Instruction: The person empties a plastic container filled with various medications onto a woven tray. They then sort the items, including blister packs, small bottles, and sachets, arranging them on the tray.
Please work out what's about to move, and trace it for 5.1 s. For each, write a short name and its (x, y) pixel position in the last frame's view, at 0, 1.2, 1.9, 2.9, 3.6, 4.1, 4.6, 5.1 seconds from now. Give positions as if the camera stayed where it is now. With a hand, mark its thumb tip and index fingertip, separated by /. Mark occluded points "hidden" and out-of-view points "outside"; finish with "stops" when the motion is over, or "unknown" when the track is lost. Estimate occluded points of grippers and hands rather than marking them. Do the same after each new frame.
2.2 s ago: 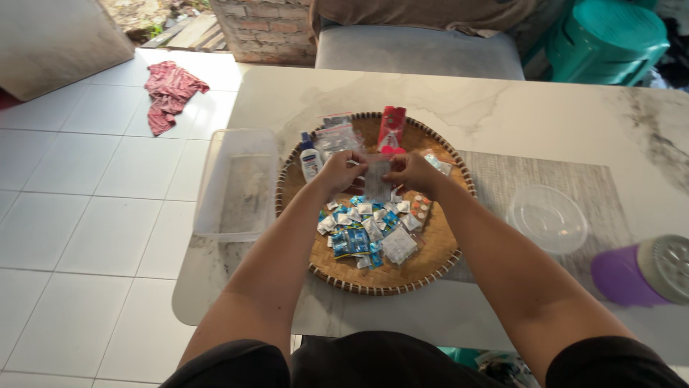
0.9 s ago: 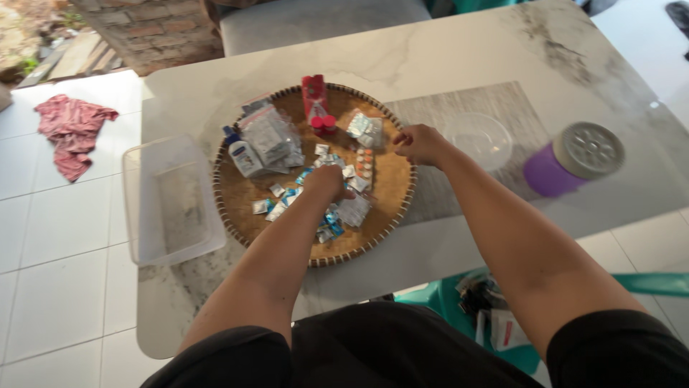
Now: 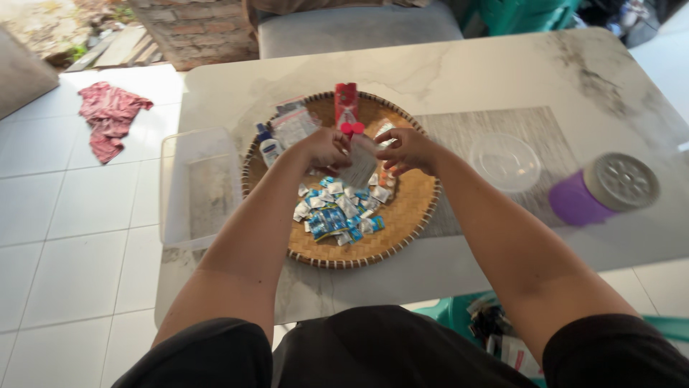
dark blue foil medicine strip: (327, 223) (327, 223) (327, 223) (336, 215) (322, 156) (317, 121) (309, 117) (289, 114)
clear medicine bag with white label: (360, 162) (298, 125) (304, 120) stops
left hand: (351, 165)/(349, 152) (323, 145)/(320, 141) (299, 150)/(298, 147) (297, 189)/(294, 186) (323, 155)/(312, 144) (310, 126)/(303, 106) (300, 122)/(295, 110) (320, 114)/(320, 112)
right hand: (379, 153)/(378, 145) (347, 138)/(345, 136) (324, 169)/(320, 166) (343, 215)/(331, 203) (329, 156)/(333, 150) (342, 120)/(343, 119) (349, 120)/(349, 119) (353, 123)/(351, 122)

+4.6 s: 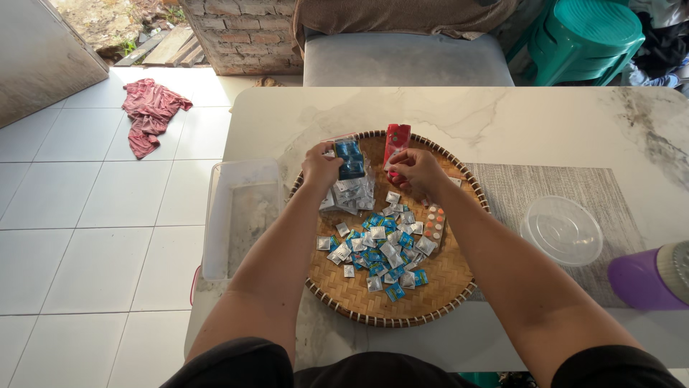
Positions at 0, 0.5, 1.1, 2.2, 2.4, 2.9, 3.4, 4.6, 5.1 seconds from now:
blister pack of orange pills: (434, 224) (434, 224) (434, 224) (434, 224) (434, 224) (434, 224) (434, 224) (434, 224) (435, 239)
dark blue foil medicine strip: (349, 157) (330, 154) (330, 162) stops
pile of blue and white sachets: (379, 248) (379, 248) (379, 248) (379, 248) (377, 255) (381, 260) (373, 272) stops
left hand: (340, 162)/(335, 148) (361, 158)/(361, 154) (372, 181)/(378, 178) (363, 207)/(376, 196) (357, 216)/(376, 203) (368, 236)/(384, 226) (355, 239)/(377, 232) (389, 221)/(400, 216) (407, 194)/(403, 190)
right hand: (392, 167)/(391, 165) (396, 171)/(394, 169) (403, 198)/(394, 193) (428, 210)/(408, 198) (434, 230)/(413, 210) (410, 249)/(393, 225) (411, 253)/(394, 229) (433, 223)/(421, 214) (435, 228)/(422, 218)

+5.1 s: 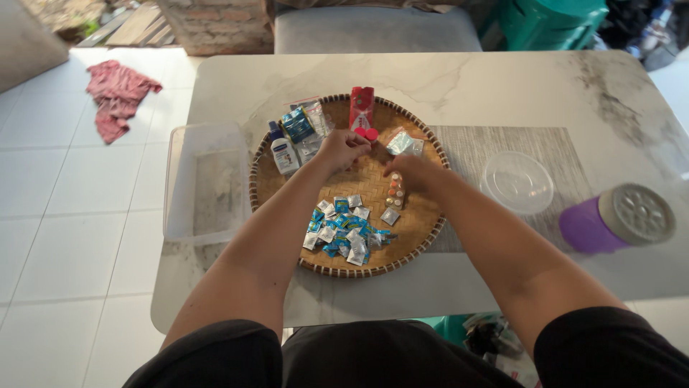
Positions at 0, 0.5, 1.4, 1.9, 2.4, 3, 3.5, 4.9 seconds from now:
clear rectangular plastic container: (208, 183) (208, 183) (208, 183) (208, 183) (220, 180) (220, 180) (274, 135) (396, 171)
blister pack of orange pills: (395, 191) (403, 196) (336, 145) (310, 130) (318, 162) stops
left hand: (368, 149)/(366, 147) (353, 153)/(350, 150) (333, 156)/(332, 151) (297, 131)/(286, 118) (215, 136)/(218, 128) (182, 162)/(179, 161) (243, 95)/(251, 91) (334, 154)/(340, 132)
right hand: (398, 184)/(385, 176) (407, 195)/(398, 188) (338, 136)/(343, 144) (330, 133)/(331, 129) (314, 134)/(314, 130) (301, 129)/(300, 126) (329, 89)/(341, 76) (444, 147)/(441, 149)

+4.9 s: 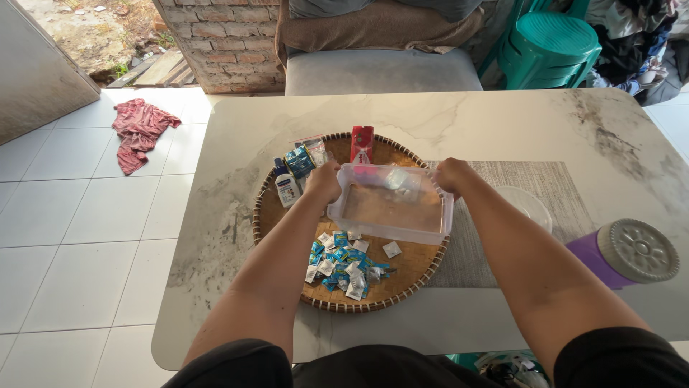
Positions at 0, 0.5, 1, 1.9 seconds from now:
clear rectangular plastic container: (392, 203) (389, 216) (382, 217) (382, 217)
left hand: (332, 187)/(338, 166) (335, 182)/(330, 170) (344, 163)/(343, 157) (326, 161)/(325, 158)
right hand: (438, 179)/(436, 181) (400, 172)/(421, 179) (373, 166)/(362, 158) (367, 172)/(353, 163)

